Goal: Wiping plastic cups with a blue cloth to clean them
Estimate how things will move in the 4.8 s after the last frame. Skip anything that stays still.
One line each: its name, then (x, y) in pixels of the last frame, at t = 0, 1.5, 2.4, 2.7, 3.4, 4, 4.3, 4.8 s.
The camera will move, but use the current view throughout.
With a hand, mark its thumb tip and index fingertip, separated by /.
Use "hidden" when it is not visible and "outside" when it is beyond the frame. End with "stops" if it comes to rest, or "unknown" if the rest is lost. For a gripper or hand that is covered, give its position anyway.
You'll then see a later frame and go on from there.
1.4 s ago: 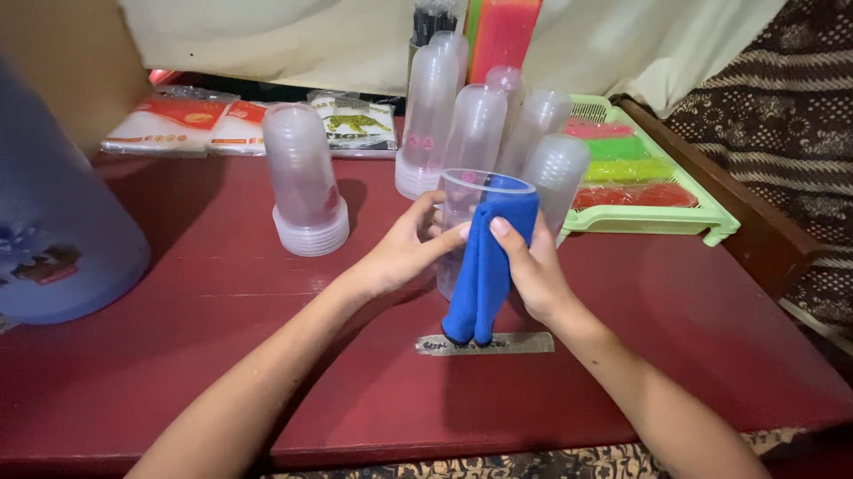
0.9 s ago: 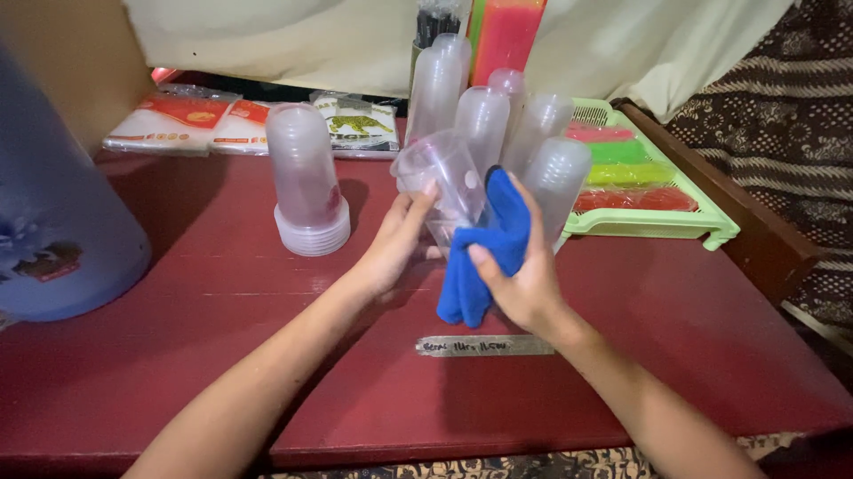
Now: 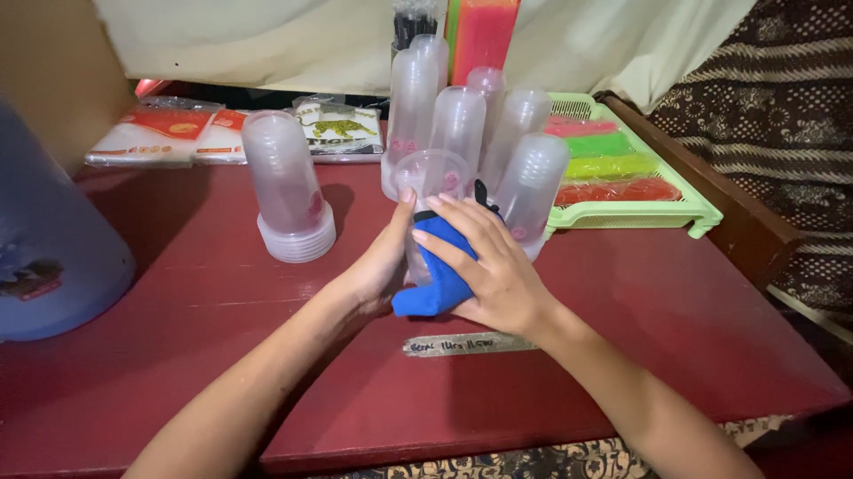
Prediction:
blue cloth with black trim: (441, 266) (488, 273) (493, 254) (473, 257) (481, 233) (501, 246) (499, 232) (453, 266)
clear plastic cup: (429, 206) (444, 256) (424, 283) (407, 288) (422, 281) (445, 233) (438, 226) (422, 245)
left hand: (421, 181)/(463, 209) (460, 298)/(463, 215) (441, 237)/(466, 267) (426, 227)/(456, 307) (440, 198)/(472, 233) (449, 260)/(434, 179) (432, 227)/(414, 180) (413, 203)/(419, 236)
right hand: (415, 308)/(413, 235) (494, 250)/(478, 167) (488, 198)/(472, 197) (523, 275)/(452, 185) (484, 227)/(477, 175) (517, 190)/(463, 197) (523, 177)/(476, 182) (440, 333)/(458, 229)

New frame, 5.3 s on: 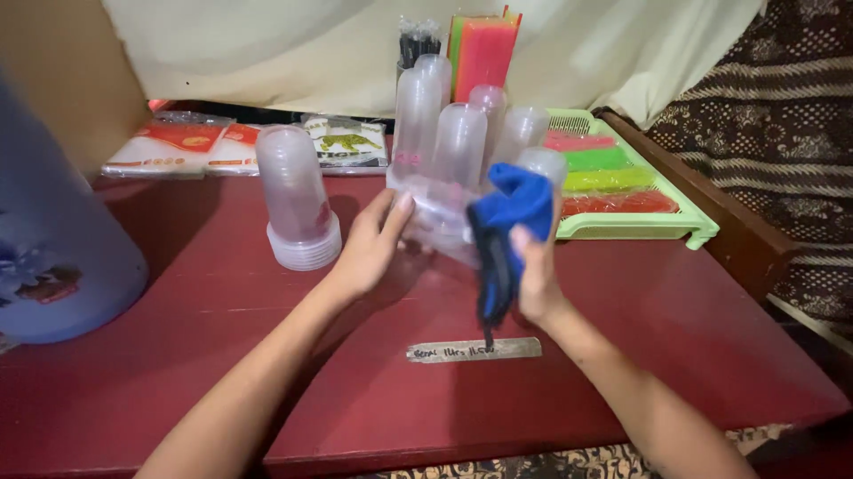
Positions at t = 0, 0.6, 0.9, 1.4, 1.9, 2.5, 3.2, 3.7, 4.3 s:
blue cloth with black trim: (509, 233) (492, 250) (457, 269) (437, 279) (436, 276) (496, 229) (458, 274) (466, 262) (510, 249)
clear plastic cup: (443, 220) (435, 248) (418, 253) (393, 258) (394, 257) (434, 237) (420, 252) (416, 252) (413, 186)
left hand: (413, 199)/(420, 209) (408, 216)/(410, 212) (407, 208)/(415, 244) (403, 211)/(407, 259) (409, 212)/(401, 245) (425, 231)/(408, 169) (400, 203)/(420, 231) (409, 206)/(424, 235) (358, 181)/(401, 214)
right hand: (519, 228)/(521, 177) (516, 206)/(486, 206) (443, 323)/(476, 212) (425, 328)/(423, 249) (429, 320)/(419, 252) (508, 208)/(482, 217) (450, 329)/(472, 244) (466, 282)/(489, 214) (527, 261)/(527, 198)

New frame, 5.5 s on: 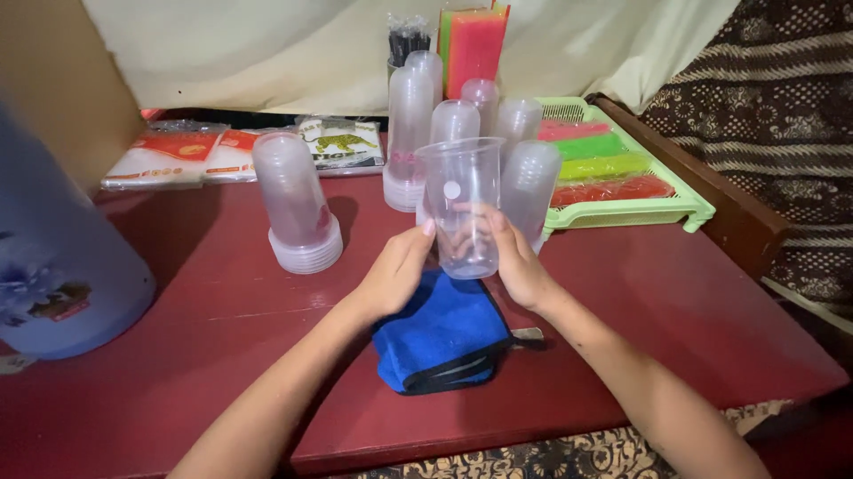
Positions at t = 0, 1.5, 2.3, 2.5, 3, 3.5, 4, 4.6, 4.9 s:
clear plastic cup: (464, 208) (466, 180) (487, 198) (480, 201) (319, 149) (249, 147) (269, 121) (292, 178) (293, 182)
left hand: (433, 224)/(451, 256) (475, 288)/(442, 190) (479, 302)/(454, 209) (472, 274)/(445, 210) (365, 211)/(256, 140) (262, 142)/(157, 103) (282, 150)/(195, 95) (289, 144)/(219, 104) (303, 159)/(257, 121)
right hand: (501, 213)/(462, 203) (450, 236)/(493, 178) (519, 211)/(453, 230) (519, 216)/(467, 240) (488, 220)/(459, 252) (475, 226)/(455, 256) (467, 227)/(454, 256) (461, 231)/(457, 260) (461, 230)/(459, 261)

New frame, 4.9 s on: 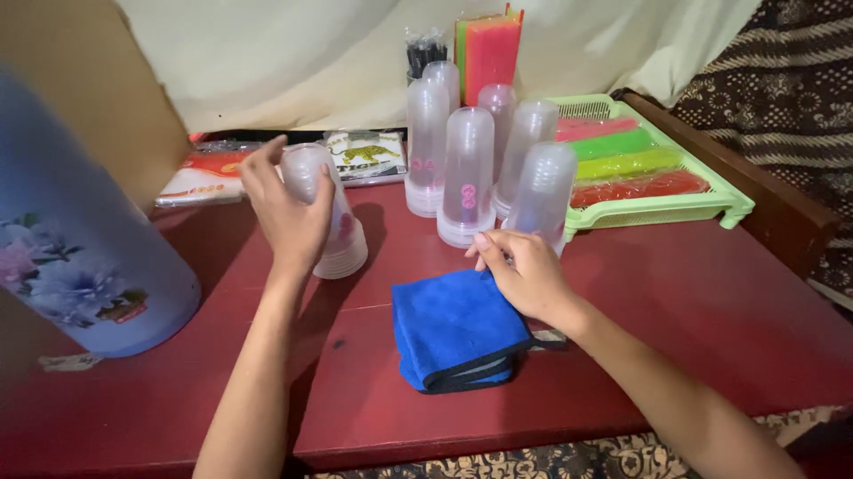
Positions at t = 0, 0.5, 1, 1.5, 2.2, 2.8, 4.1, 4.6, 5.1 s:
clear plastic cup: (544, 190) (544, 190) (539, 193) (539, 190) (567, 168) (551, 181) (456, 166) (433, 155) (423, 178)
left hand: (326, 172)/(284, 140) (351, 198)/(287, 148) (349, 204)/(278, 156) (377, 203)/(313, 167) (525, 266)/(534, 229) (521, 279)/(521, 256) (425, 175)/(466, 166) (396, 163)/(446, 168) (397, 180)/(418, 175)
right hand: (476, 235)/(476, 265) (527, 205)/(504, 217) (536, 187)/(569, 143) (533, 187)/(582, 137) (552, 175)/(621, 121) (521, 228)/(647, 206) (493, 264)/(499, 247) (447, 321)/(431, 276) (436, 337)/(418, 290)

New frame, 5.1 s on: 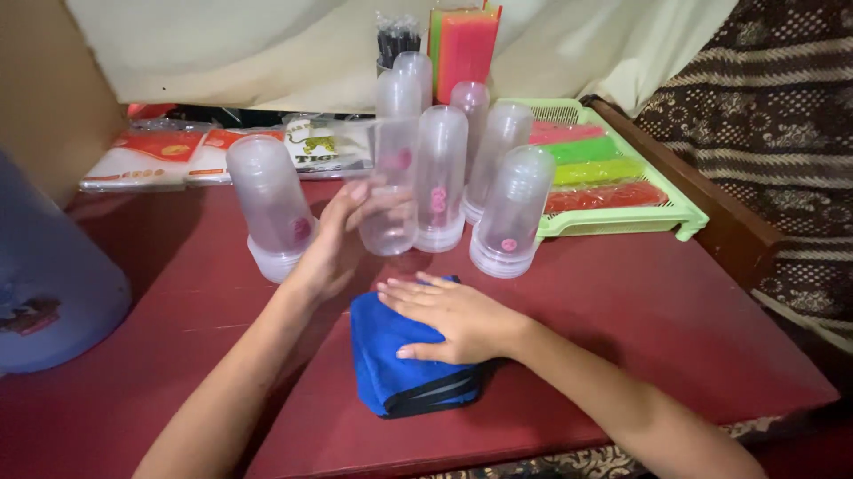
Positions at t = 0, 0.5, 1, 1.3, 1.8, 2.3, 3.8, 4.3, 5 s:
blue cloth with black trim: (413, 351) (413, 351) (413, 351) (413, 351) (413, 351) (414, 353) (426, 278) (432, 287) (439, 286)
clear plastic cup: (391, 186) (373, 220) (359, 209) (361, 210) (369, 237) (371, 217) (394, 254) (408, 263) (412, 259)
left hand: (361, 184)/(384, 177) (341, 212)/(378, 213) (333, 209)/(361, 200) (334, 208)/(368, 203) (353, 220)/(370, 241) (342, 203)/(386, 217) (405, 257)/(409, 223) (422, 278)/(414, 232) (403, 245)/(404, 221)
right hand: (400, 354)/(381, 303) (403, 338)/(381, 311) (400, 367)/(379, 312) (403, 348)/(380, 319) (402, 350)/(380, 319) (402, 353)/(389, 311) (443, 262)/(430, 219) (447, 269)/(429, 228) (435, 271)/(437, 225)

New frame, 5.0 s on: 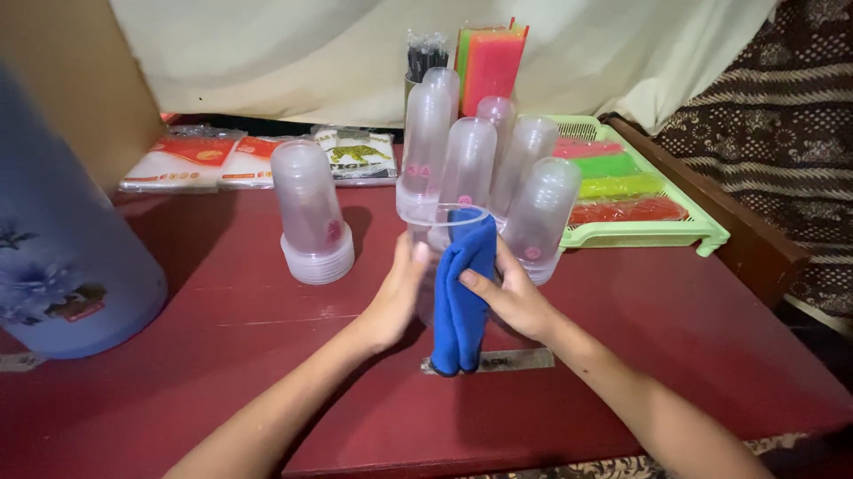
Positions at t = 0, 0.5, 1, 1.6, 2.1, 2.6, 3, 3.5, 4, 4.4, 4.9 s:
blue cloth with black trim: (464, 286) (478, 285) (489, 273) (480, 277) (482, 274) (487, 276) (483, 272) (480, 277) (475, 274) (482, 272) (485, 273)
clear plastic cup: (437, 259) (448, 260) (460, 259) (444, 255) (453, 256) (456, 261) (452, 253) (439, 256) (443, 254) (450, 251) (452, 261)
left hand: (430, 245)/(430, 224) (459, 280)/(451, 248) (457, 276)/(455, 245) (470, 302)/(438, 222) (449, 268)/(425, 222) (443, 271)/(435, 246) (452, 276)/(429, 239) (446, 289)/(438, 239) (443, 275)/(429, 242) (448, 275)/(424, 256) (446, 279)/(426, 260)
right hand: (459, 272)/(462, 228) (485, 257)/(478, 220) (511, 237)/(499, 209) (483, 263)/(488, 213) (488, 258)/(494, 213) (496, 252)/(502, 207) (489, 262)/(502, 207) (472, 279)/(483, 212) (469, 267)/(483, 210) (480, 263)/(492, 208) (491, 255)/(495, 208)

